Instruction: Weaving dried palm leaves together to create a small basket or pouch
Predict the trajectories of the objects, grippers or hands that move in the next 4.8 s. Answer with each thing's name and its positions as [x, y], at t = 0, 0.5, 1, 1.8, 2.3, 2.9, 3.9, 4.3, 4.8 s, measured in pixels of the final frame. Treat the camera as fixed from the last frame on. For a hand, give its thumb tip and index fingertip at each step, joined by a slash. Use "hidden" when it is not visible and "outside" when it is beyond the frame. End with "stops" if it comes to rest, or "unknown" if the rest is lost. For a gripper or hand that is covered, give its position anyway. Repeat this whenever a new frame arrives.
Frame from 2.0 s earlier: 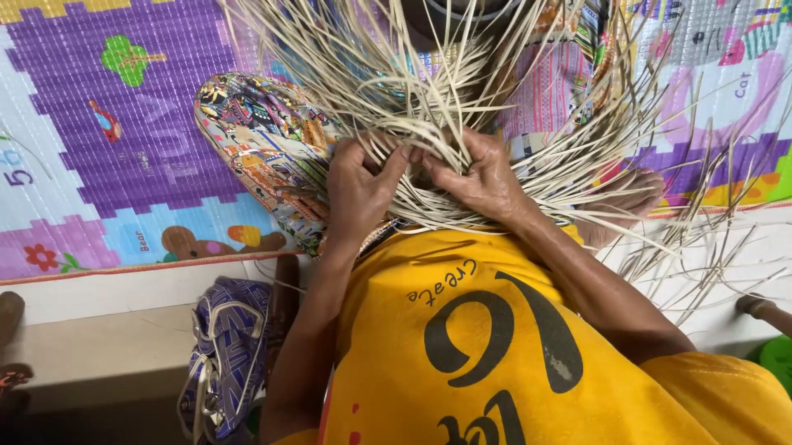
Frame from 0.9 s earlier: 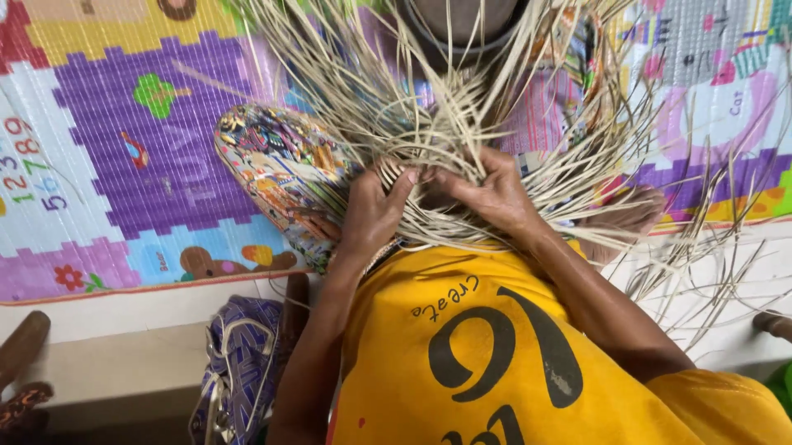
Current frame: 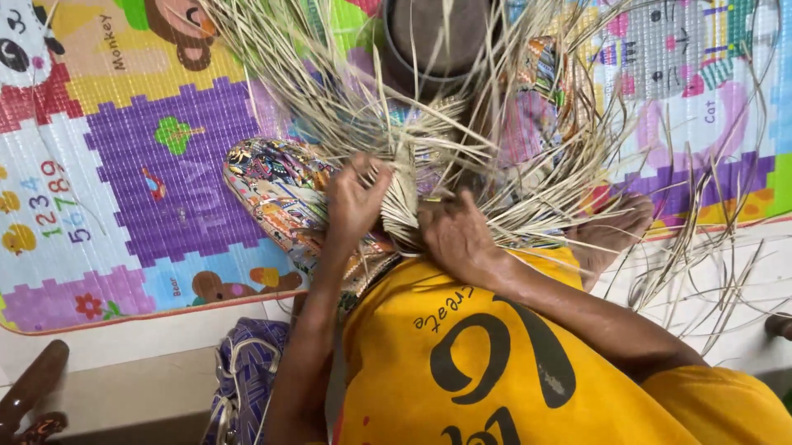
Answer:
partly woven palm-leaf basket with long loose strands: [418, 176] [424, 173] [420, 171] [409, 156] [379, 157] [360, 166] [357, 160] [360, 159] [365, 162]
left hand: [381, 167]/[383, 169] [130, 132]/[165, 147] [384, 189]/[386, 187] [388, 188]/[391, 184] [340, 171]/[338, 159] [312, 171]/[289, 156] [314, 137]/[328, 144] [320, 133]/[325, 128] [321, 140]/[331, 135]
right hand: [433, 238]/[439, 227] [441, 219]/[441, 223] [431, 220]/[433, 223] [397, 211]/[395, 195] [610, 240]/[591, 253] [362, 275]/[373, 213] [369, 250]/[363, 234] [350, 257]/[342, 240] [354, 263]/[341, 241]

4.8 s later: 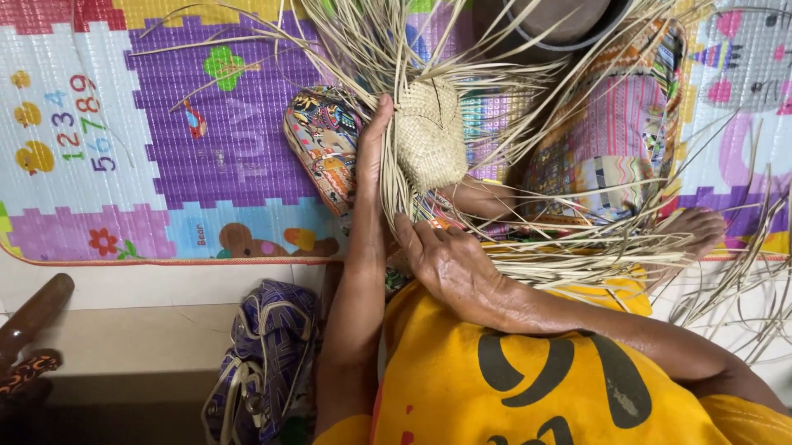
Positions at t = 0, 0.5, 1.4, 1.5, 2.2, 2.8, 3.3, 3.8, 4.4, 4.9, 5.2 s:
partly woven palm-leaf basket with long loose strands: [427, 133] [428, 129] [427, 129] [433, 131] [456, 139] [455, 152] [457, 162] [453, 166] [462, 159] [470, 159] [473, 157]
left hand: [373, 103]/[380, 99] [376, 98]/[383, 96] [386, 101]/[391, 109] [395, 108]/[400, 114] [434, 138]/[432, 151] [433, 148]/[430, 175] [428, 158]/[429, 177] [411, 162]/[427, 173] [426, 165]/[433, 187] [449, 167]/[445, 185] [449, 169]/[444, 187]
right hand: [417, 241]/[406, 215] [408, 241]/[403, 208] [501, 247]/[475, 200] [552, 250]/[530, 198] [448, 216]/[457, 169] [449, 239]/[453, 180] [455, 227]/[439, 186] [470, 210]/[465, 171] [472, 206]/[463, 169] [477, 203]/[464, 168] [478, 204]/[468, 164]

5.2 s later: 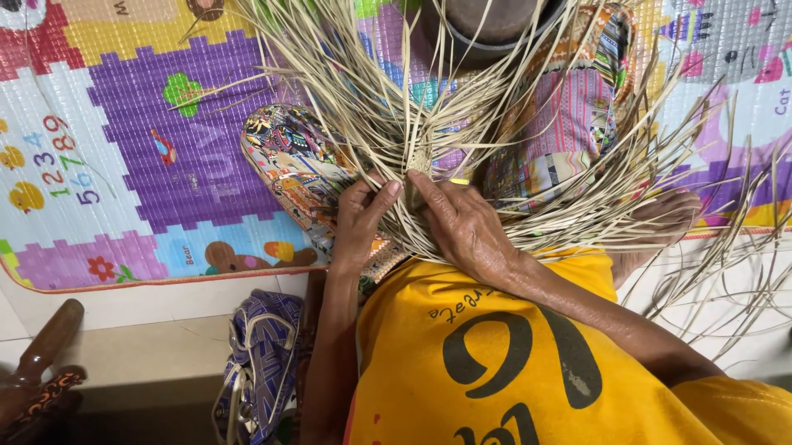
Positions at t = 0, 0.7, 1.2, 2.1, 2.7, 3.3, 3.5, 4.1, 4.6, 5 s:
left hand: [392, 182]/[392, 198] [394, 184]/[393, 201] [395, 187]/[395, 206] [406, 183]/[413, 184] [400, 176]/[378, 154] [395, 171]/[392, 143] [395, 173]/[392, 145] [394, 168]/[399, 139] [412, 174]/[390, 147] [412, 178]/[414, 169]
right hand: [430, 211]/[412, 174] [430, 208]/[415, 168] [432, 204]/[416, 162] [412, 182]/[410, 136] [410, 182]/[410, 144] [411, 178]/[403, 142] [411, 175]/[400, 141] [410, 208]/[400, 193] [687, 225]/[686, 242] [597, 140]/[597, 116]

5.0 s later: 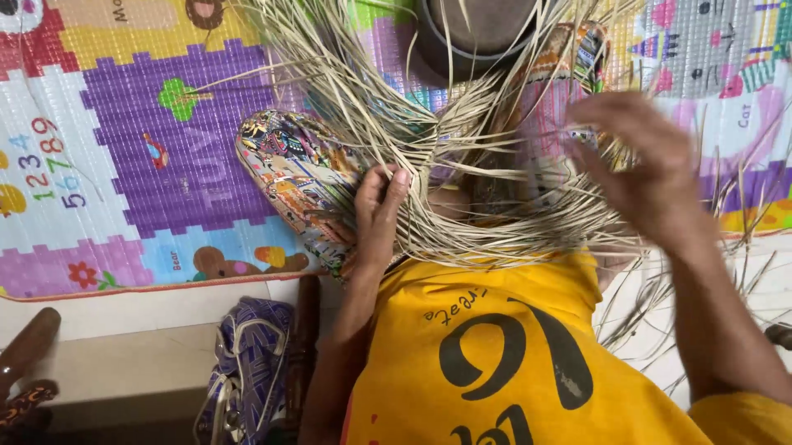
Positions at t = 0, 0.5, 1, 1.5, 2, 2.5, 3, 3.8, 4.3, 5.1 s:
partly woven palm-leaf basket with long loose strands: [418, 171] [408, 171] [406, 172] [404, 176] [402, 173] [404, 173] [406, 174] [412, 175] [417, 174] [419, 171]
left hand: [405, 178]/[406, 171] [395, 165]/[402, 170] [391, 169]/[391, 175] [385, 164]/[385, 172] [387, 167]/[389, 171] [392, 167]/[391, 184] [394, 167]/[394, 186] [403, 171]/[402, 187] [407, 175]/[404, 193] [403, 174]/[402, 194]
right hand: [579, 143]/[578, 119] [432, 182]/[429, 171] [461, 174]/[453, 167] [422, 217]/[410, 184] [422, 210]/[405, 178] [426, 210]/[408, 177] [432, 205]/[414, 175] [432, 204]/[413, 175] [433, 202]/[417, 172] [427, 208]/[414, 168]

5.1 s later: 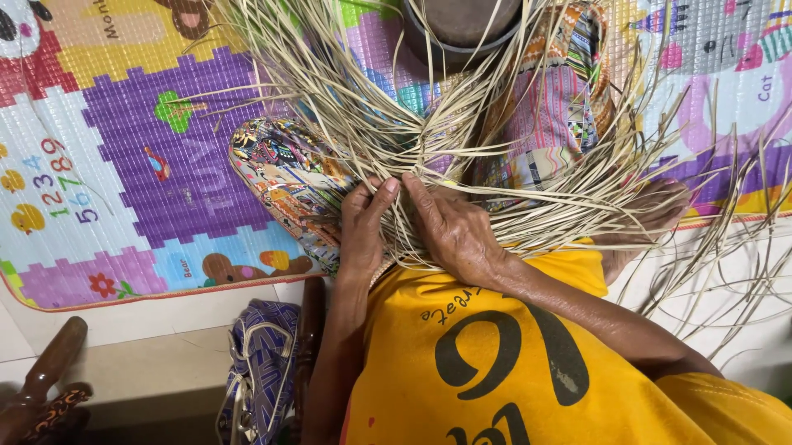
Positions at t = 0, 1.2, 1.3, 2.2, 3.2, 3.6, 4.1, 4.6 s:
partly woven palm-leaf basket with long loose strands: [410, 173] [416, 179] [414, 177] [404, 176] [406, 180] [412, 180] [410, 181] [421, 189]
left hand: [393, 178]/[394, 198] [421, 186]/[409, 173] [423, 183]/[417, 169] [380, 207]/[377, 206] [385, 187]/[389, 201] [390, 190]/[392, 202] [399, 202]/[408, 200] [418, 198]/[421, 200]
right hand: [420, 210]/[404, 171] [419, 200]/[422, 194] [406, 211]/[407, 209] [423, 163]/[412, 162] [412, 198]/[432, 202] [441, 211]/[442, 201] [413, 202]/[417, 197] [453, 224]/[453, 209]

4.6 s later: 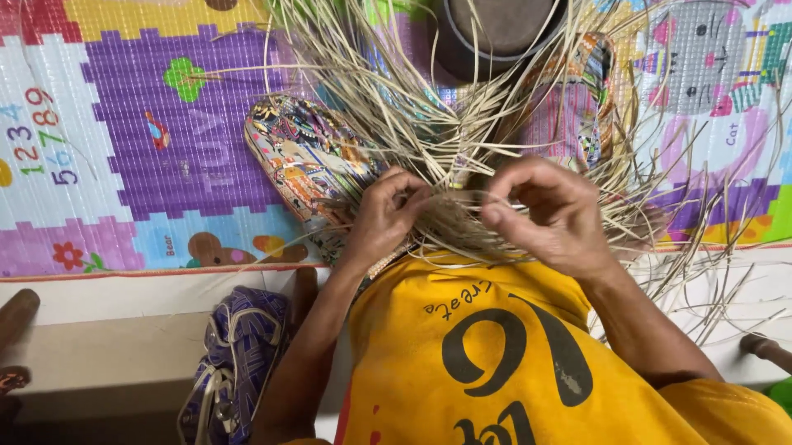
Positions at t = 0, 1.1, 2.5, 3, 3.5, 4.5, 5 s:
partly woven palm-leaf basket with long loose strands: [439, 185] [444, 179] [445, 180] [442, 179] [448, 180] [453, 182] [460, 178]
left hand: [429, 197]/[431, 199] [436, 199]/[435, 201] [445, 203]/[443, 203] [440, 199]/[433, 202] [443, 193]/[439, 199] [446, 198]/[435, 212] [454, 201]/[446, 209]
right hand: [475, 217]/[477, 203] [449, 186]/[455, 174] [448, 194]/[452, 196] [439, 203]/[450, 191] [458, 220]/[468, 216] [461, 219]/[463, 217] [463, 199]/[466, 204]

